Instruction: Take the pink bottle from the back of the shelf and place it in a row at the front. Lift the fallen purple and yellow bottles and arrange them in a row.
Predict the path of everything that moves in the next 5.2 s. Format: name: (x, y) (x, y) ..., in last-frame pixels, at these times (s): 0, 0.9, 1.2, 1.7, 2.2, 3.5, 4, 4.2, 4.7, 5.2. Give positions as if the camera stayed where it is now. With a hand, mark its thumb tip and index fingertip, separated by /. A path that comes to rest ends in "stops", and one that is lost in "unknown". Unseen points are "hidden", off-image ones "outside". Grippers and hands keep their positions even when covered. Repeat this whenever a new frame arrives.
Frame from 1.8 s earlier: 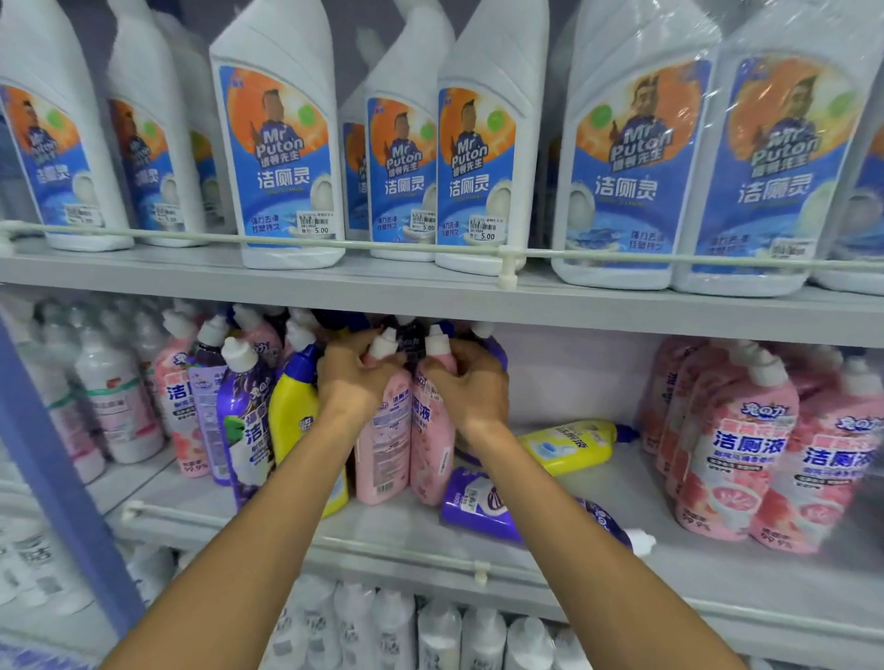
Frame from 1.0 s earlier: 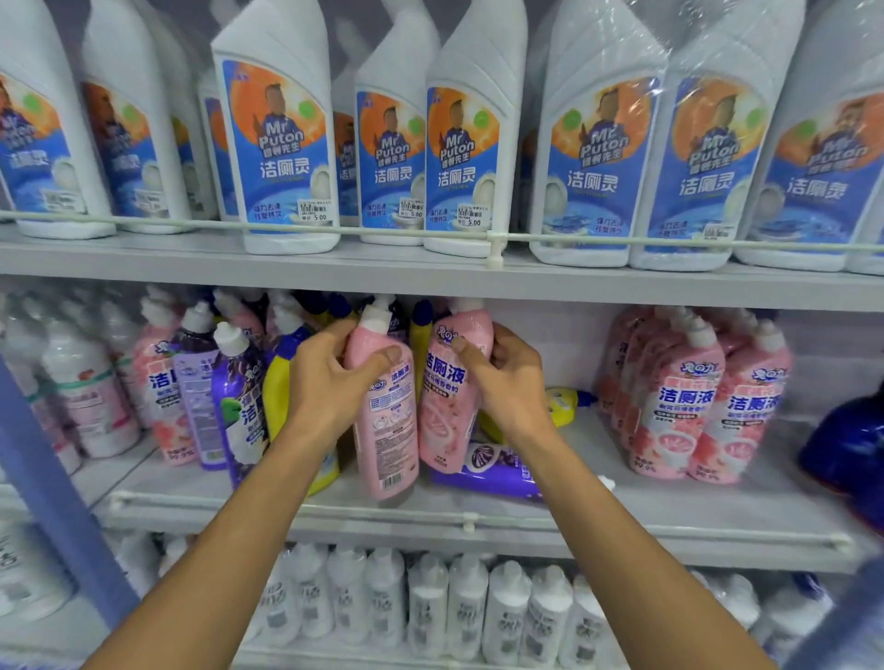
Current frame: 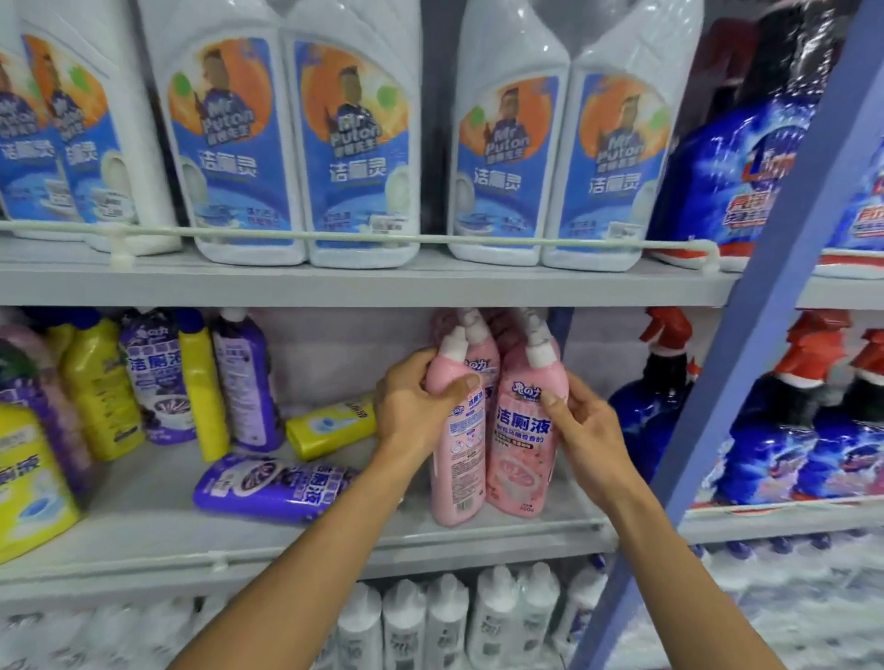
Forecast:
pink toilet cleaner bottle: (457, 435) (466, 435) (464, 430) (471, 424) (469, 424) (482, 420) stops
pink toilet cleaner bottle: (526, 428) (522, 428) (524, 429) (528, 427) (528, 424) (540, 418) (548, 419) stops
purple toilet cleaner bottle: (283, 490) (283, 490) (283, 490) (283, 490) (283, 490) (283, 490) (283, 490) (283, 490) (283, 490) (307, 489)
left hand: (485, 379)/(462, 359) (476, 405)/(467, 367) (486, 404)/(448, 371) (489, 423)/(460, 364) (481, 441)/(450, 403) (503, 450)/(461, 428) (433, 454)/(405, 424) (367, 461)/(348, 429) (272, 465)/(268, 445) (312, 499)/(305, 451)
right hand: (541, 395)/(536, 371) (536, 382)/(534, 359) (534, 391)/(535, 365) (533, 414)/(542, 385) (533, 429)/(554, 399) (537, 450)/(560, 417) (514, 470)/(545, 448) (449, 490)/(484, 466) (337, 430)/(374, 420) (346, 406)/(388, 410)

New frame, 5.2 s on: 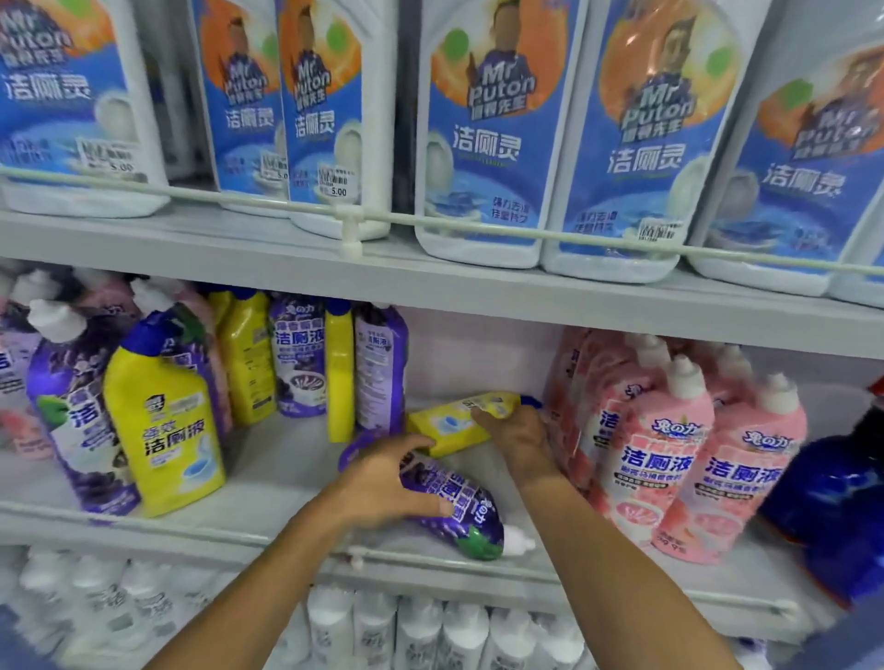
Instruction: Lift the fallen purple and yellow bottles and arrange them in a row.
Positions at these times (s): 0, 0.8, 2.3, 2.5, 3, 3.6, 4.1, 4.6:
purple toilet cleaner bottle: (435, 495) (386, 483) (277, 411) (288, 411) (317, 401) (318, 386) (312, 383) (292, 378)
yellow toilet cleaner bottle: (466, 421) (460, 414) (407, 409) (402, 413) (376, 409) (372, 396) (364, 391) (342, 386)
left hand: (451, 512)/(436, 454) (400, 506)/(393, 447) (307, 433)/(276, 402) (312, 456)/(294, 399) (336, 442)/(293, 405) (340, 425)/(305, 390) (334, 421)/(294, 391) (316, 413)/(268, 392)
right hand: (467, 408)/(504, 416) (470, 400)/(498, 410) (405, 419)/(419, 401) (401, 423)/(418, 409) (374, 419)/(390, 404) (366, 405)/(386, 392) (357, 401)/(377, 393) (334, 391)/(356, 382)

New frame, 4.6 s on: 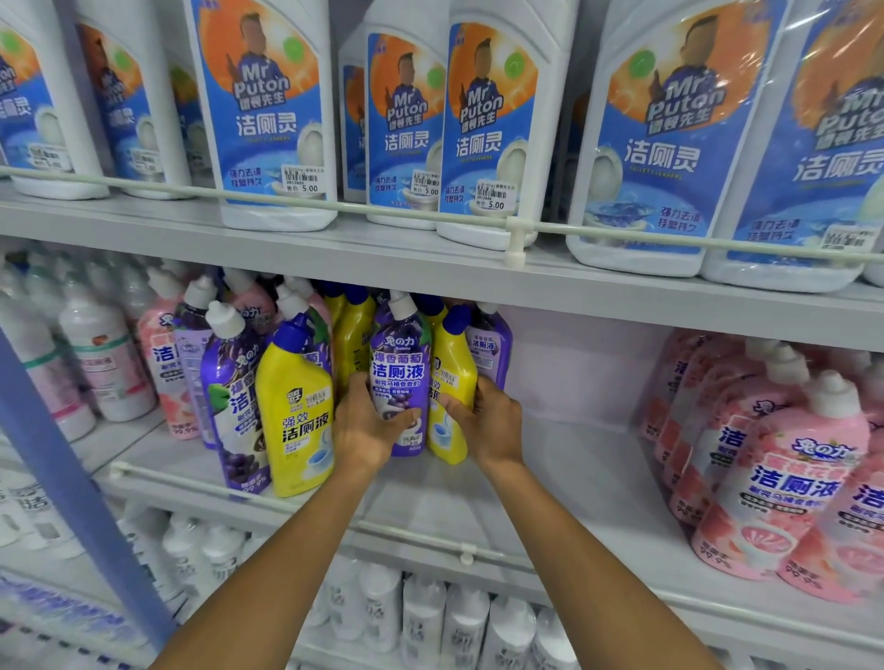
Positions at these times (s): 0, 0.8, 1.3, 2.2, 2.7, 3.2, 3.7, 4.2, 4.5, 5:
purple toilet cleaner bottle: (399, 378) (398, 376) (397, 382) (398, 379) (424, 416) (451, 422) (477, 420) (495, 412) (519, 394) (520, 371)
purple toilet cleaner bottle: (488, 352) (488, 352) (488, 352) (488, 377) (526, 418) (538, 434) (553, 431) (572, 420) (587, 403) (578, 376)
left hand: (421, 412)/(377, 391) (422, 437)/(389, 398) (406, 408)/(366, 362) (422, 350)/(402, 320) (448, 395)/(432, 353) (467, 421)/(453, 376) (490, 418)/(475, 372) (501, 457)/(476, 415) (538, 442)/(502, 404) (535, 408)/(508, 374)
right hand: (439, 393)/(457, 386) (454, 413)/(466, 383) (483, 395)/(504, 366) (471, 333)/(489, 323) (516, 377)/(533, 358) (548, 384)/(538, 356) (533, 380)/(561, 363) (552, 463)/(574, 440) (562, 450)/(586, 438) (558, 422)/(578, 406)

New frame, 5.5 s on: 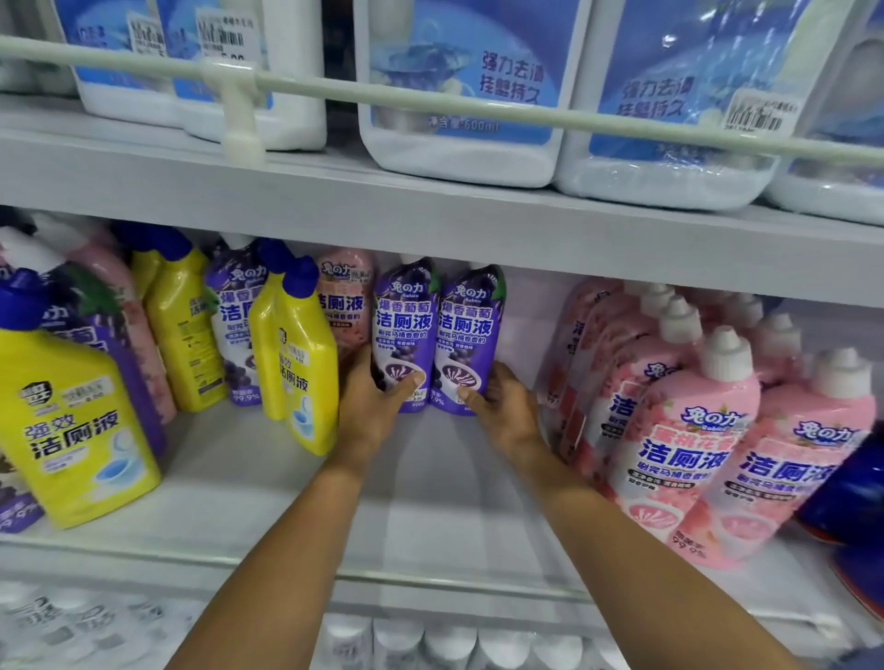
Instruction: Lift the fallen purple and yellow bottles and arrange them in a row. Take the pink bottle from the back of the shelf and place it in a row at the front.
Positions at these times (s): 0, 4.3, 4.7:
purple toilet cleaner bottle: (405, 336) (387, 351) (387, 351)
purple toilet cleaner bottle: (467, 340) (431, 345) (431, 345)
pink toilet cleaner bottle: hidden (18, 296) outside
left hand: (424, 376)/(392, 345) (81, 240)/(69, 234) (69, 238)/(71, 239)

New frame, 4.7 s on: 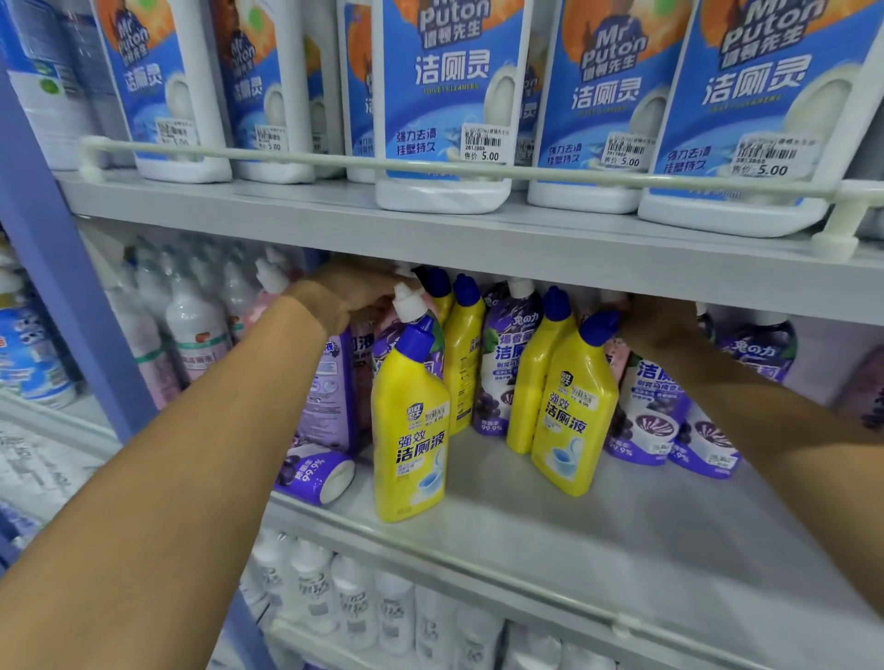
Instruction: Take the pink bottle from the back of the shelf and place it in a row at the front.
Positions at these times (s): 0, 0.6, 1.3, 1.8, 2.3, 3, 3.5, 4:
pink toilet cleaner bottle: (363, 352) (374, 347) (366, 360) (370, 354) (348, 349) (395, 514) (669, 479) (678, 481)
pink toilet cleaner bottle: hidden (626, 397) (650, 418) (649, 418) (648, 417) (712, 455) (808, 503) (797, 498)
left hand: (419, 290)/(414, 290) (396, 293)/(391, 278) (385, 291)/(371, 298) (380, 297)/(378, 290) (335, 263)/(335, 261) (383, 337)/(385, 321) (672, 363)/(674, 343) (682, 521)/(671, 461)

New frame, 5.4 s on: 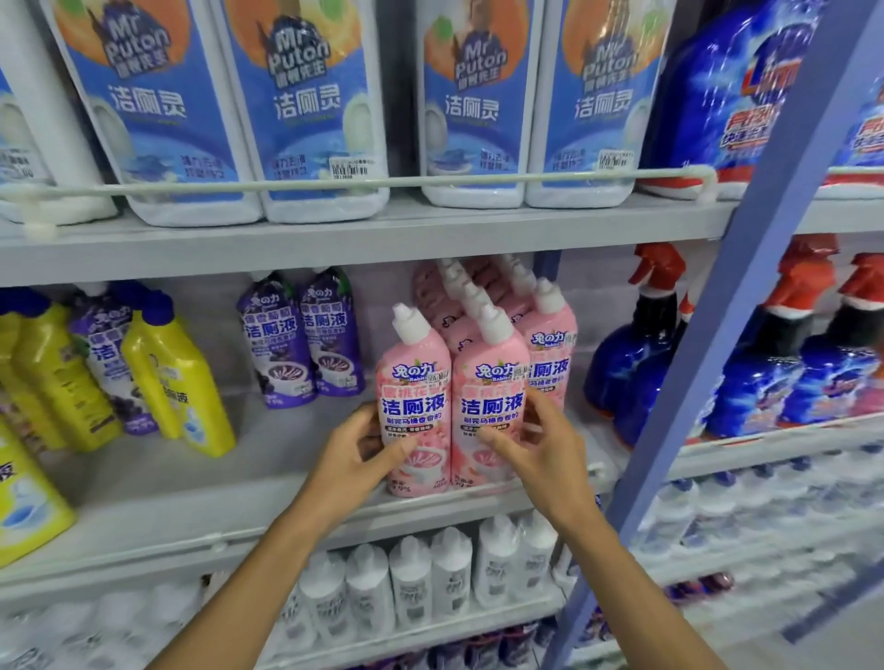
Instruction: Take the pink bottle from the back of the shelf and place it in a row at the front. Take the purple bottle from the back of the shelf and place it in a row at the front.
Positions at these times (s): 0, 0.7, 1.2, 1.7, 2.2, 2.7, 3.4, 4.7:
pink toilet cleaner bottle: (414, 406) (478, 397) (490, 401) (486, 397) (482, 406) (486, 409) (485, 411) (476, 393)
pink toilet cleaner bottle: (490, 403) (551, 385) (560, 388) (557, 386) (551, 394) (555, 397) (553, 398) (534, 394)
left hand: (416, 442)/(411, 409) (481, 452)/(460, 423) (493, 451)/(471, 422) (486, 451)/(464, 429) (483, 450)/(460, 427) (484, 416)/(459, 400) (486, 417)/(458, 403) (256, 372)/(224, 335)
right hand: (483, 431)/(504, 389) (541, 429)/(564, 380) (548, 423)/(573, 380) (543, 423)/(567, 382) (559, 404)/(578, 369) (565, 375)/(579, 348) (563, 378)/(576, 351) (297, 349)/(333, 317)

